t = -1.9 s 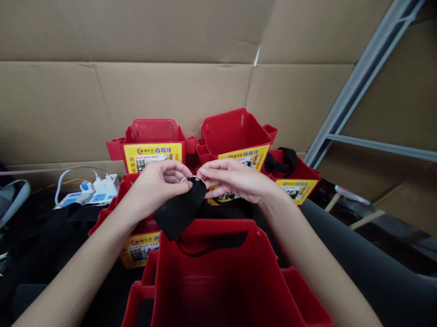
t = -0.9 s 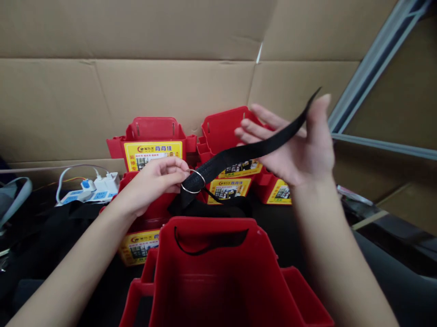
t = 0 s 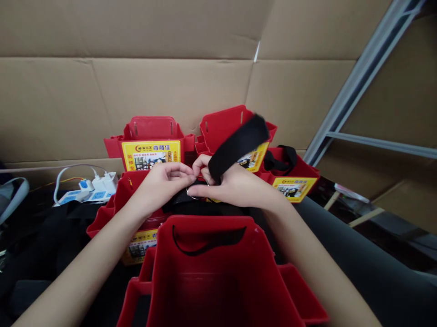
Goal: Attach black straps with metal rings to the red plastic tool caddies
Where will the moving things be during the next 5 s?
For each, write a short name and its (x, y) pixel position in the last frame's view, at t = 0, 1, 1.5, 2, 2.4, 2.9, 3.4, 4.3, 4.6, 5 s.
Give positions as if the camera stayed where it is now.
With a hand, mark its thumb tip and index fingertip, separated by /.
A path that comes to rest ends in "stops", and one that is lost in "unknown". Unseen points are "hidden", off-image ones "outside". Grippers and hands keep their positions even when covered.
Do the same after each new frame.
black strap with metal rings: (215, 171) (197, 184) (197, 189) (201, 187) (198, 189) (198, 187) (203, 188) (191, 174) (189, 178) (186, 182)
left hand: (198, 178)/(196, 176) (197, 185)/(195, 181) (185, 187)/(186, 183) (185, 186)/(186, 184) (186, 184)/(183, 177) (189, 180)/(189, 177) (190, 184)/(193, 181) (158, 167)/(156, 164) (143, 171)/(145, 167) (181, 179)/(176, 180)
right hand: (190, 187)/(196, 179) (199, 168)/(204, 195) (205, 178)/(212, 179) (196, 188)/(199, 188) (193, 186)/(192, 179) (194, 182)/(191, 179) (196, 177)/(204, 175) (196, 178)/(197, 170) (199, 179)/(199, 168) (195, 186)/(196, 175)

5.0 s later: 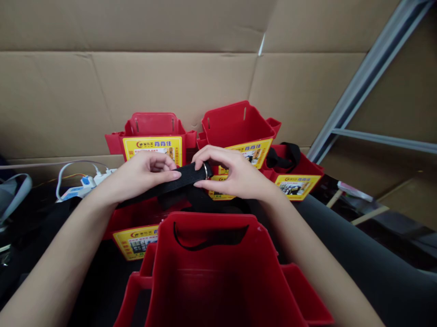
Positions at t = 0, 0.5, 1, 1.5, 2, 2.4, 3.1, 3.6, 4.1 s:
red plastic tool caddy with yellow label: (219, 277) (219, 277) (219, 277) (219, 277) (219, 277) (219, 277) (229, 283) (255, 286) (259, 291)
black strap with metal rings: (188, 178) (192, 173) (197, 177) (197, 179) (198, 168) (173, 157) (166, 163) (242, 226) (225, 230)
left hand: (183, 175)/(178, 176) (194, 182)/(200, 173) (198, 178)/(188, 168) (200, 182)/(184, 180) (203, 181)/(208, 179) (176, 150)/(178, 139) (141, 121)/(150, 119) (242, 266)/(273, 282) outside
right hand: (197, 183)/(198, 171) (197, 181)/(189, 158) (202, 181)/(191, 169) (200, 179)/(193, 173) (207, 158)/(204, 145) (195, 165)/(180, 157) (190, 194)/(180, 179) (213, 153)/(207, 162) (260, 234)/(223, 225)

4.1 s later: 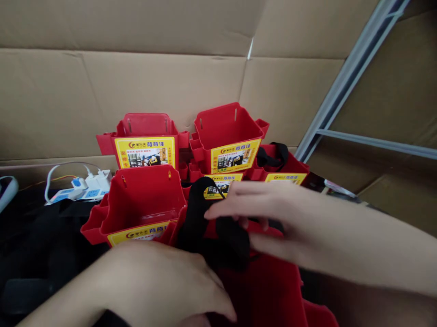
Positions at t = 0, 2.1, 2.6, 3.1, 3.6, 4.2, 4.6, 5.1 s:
red plastic tool caddy with yellow label: (242, 282) (203, 276) (203, 274) (305, 234) (312, 205) (306, 196) stops
black strap with metal rings: (215, 227) (304, 176) stops
left hand: outside outside/(174, 310) (143, 300)/(166, 312) unknown
right hand: (245, 229)/(212, 222) outside/(209, 296) (234, 318)/(218, 307) (344, 265)/(331, 248) (339, 220)/(334, 208) (326, 210)/(323, 195) (211, 284)/(199, 242) (201, 269)/(189, 242)

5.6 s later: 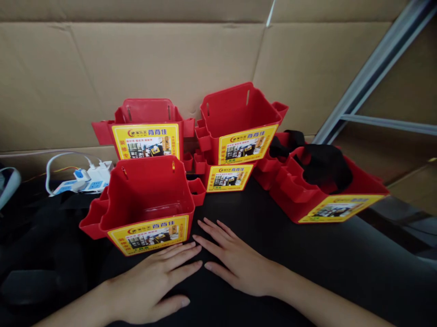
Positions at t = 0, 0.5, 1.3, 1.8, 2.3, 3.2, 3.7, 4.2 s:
red plastic tool caddy with yellow label: (147, 204) (147, 204) (147, 204) (186, 221) (201, 226) stops
black strap with metal rings: hidden hidden hidden hidden hidden (208, 156) (240, 211) (211, 169)
left hand: (181, 301)/(203, 261) (181, 303)/(203, 263) (172, 279)/(192, 271) (194, 252)/(209, 238) (107, 204)/(112, 192) (183, 174)/(182, 185) (173, 179)/(177, 189) (163, 180)/(174, 180)

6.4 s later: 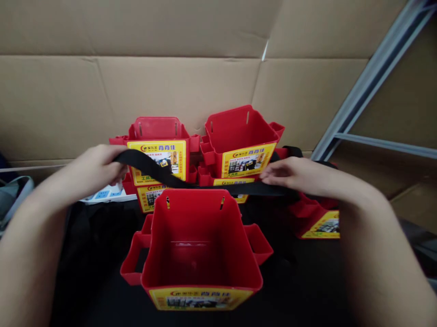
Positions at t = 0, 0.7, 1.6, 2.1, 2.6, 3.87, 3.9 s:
black strap with metal rings: (201, 188) (184, 184) (199, 185) (202, 194) (199, 192) (193, 197) (194, 197)
left hand: (119, 166)/(131, 172) (169, 186)/(187, 186) (178, 185)/(172, 187) (157, 204)/(161, 211) (164, 212)/(161, 217) (192, 202)/(198, 200) (192, 202)/(196, 202)

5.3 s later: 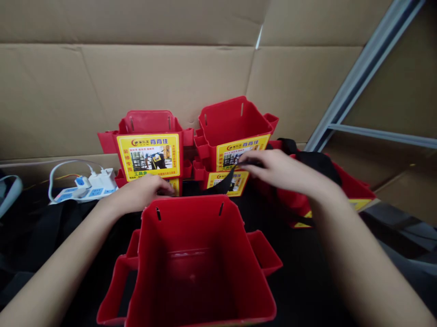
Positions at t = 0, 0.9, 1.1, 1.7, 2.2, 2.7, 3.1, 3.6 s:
red plastic tool caddy with yellow label: (197, 265) (197, 265) (197, 265) (197, 265) (197, 265) (187, 263) (180, 260) (180, 260)
black strap with metal rings: (215, 188) (190, 190) (188, 188) (205, 176) (211, 174) (213, 176) stops

